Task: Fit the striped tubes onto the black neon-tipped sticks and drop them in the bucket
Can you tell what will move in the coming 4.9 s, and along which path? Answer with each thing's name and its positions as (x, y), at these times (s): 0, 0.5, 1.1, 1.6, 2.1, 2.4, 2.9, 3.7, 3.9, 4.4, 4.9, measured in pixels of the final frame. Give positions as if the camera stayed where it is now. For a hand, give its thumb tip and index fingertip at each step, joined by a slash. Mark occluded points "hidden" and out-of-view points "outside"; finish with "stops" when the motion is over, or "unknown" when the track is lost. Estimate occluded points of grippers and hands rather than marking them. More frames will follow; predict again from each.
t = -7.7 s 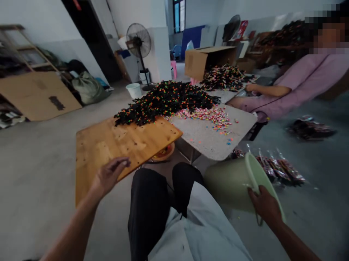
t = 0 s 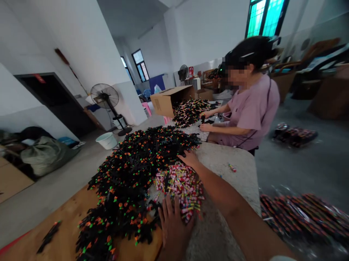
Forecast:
pile of pink striped tubes: (180, 185) (181, 189) (181, 194) (179, 200) stops
pink striped tube: hidden hidden hidden hidden (187, 233) outside outside outside outside hidden hidden
left hand: (192, 213)/(179, 196) (197, 213)/(183, 193) (134, 251)/(139, 239) (156, 226)/(154, 219) (154, 240)/(156, 236) outside outside outside outside outside outside
right hand: (179, 156)/(184, 151) (179, 170)/(178, 164) (202, 213)/(198, 208) (196, 242)/(193, 231) (184, 240)/(183, 238) outside outside outside outside (199, 229)/(196, 222) (178, 244)/(182, 241)

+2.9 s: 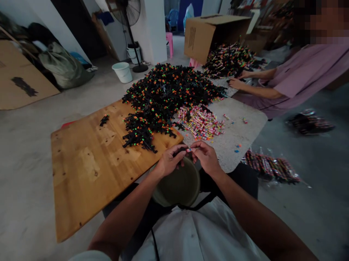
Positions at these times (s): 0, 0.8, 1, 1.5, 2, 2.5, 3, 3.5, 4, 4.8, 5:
black neon-tipped stick: (179, 152) (180, 157) (177, 161) (178, 184) stops
pink striped tube: (190, 150) (190, 153) (185, 160) hidden hidden hidden hidden hidden hidden hidden hidden
black neon-tipped stick: hidden hidden hidden hidden (155, 145) (173, 151) (173, 153) (173, 155) (172, 177) (162, 175) (162, 175)
pink striped tube: hidden hidden hidden hidden (196, 138) (181, 150) (181, 150) (182, 155) (180, 179) hidden hidden
black neon-tipped stick: hidden hidden hidden hidden hidden hidden hidden hidden hidden (144, 140) (152, 141)
pink striped tube: hidden hidden hidden hidden hidden hidden hidden hidden hidden (192, 131) (176, 147)
left hand: (186, 151)/(188, 147) (187, 160)/(189, 155) (185, 163)/(185, 159) (159, 157)/(163, 153) (153, 148)/(158, 143) (176, 156)/(176, 147) (177, 157)/(176, 149) (176, 161)/(177, 153) (177, 183)/(177, 175) (150, 142)/(145, 138) (150, 134)/(150, 137)
right hand: (192, 149)/(191, 149) (189, 153)/(188, 152) (185, 158)/(183, 157) (207, 141)/(204, 139) (194, 141)/(195, 141) (181, 151)/(180, 149) (181, 152)/(180, 150) (181, 156)/(180, 155) (180, 180)/(180, 183) (189, 132)/(191, 134) (175, 143)/(177, 144)

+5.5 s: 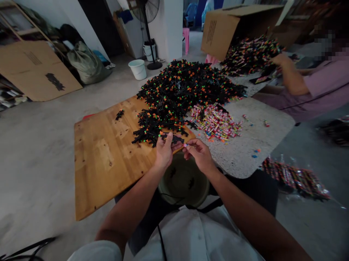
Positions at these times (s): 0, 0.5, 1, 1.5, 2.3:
left hand: (172, 132)/(172, 136) (171, 134)/(170, 137) (171, 135)/(170, 138) (171, 136)/(169, 138) (170, 139)/(172, 142)

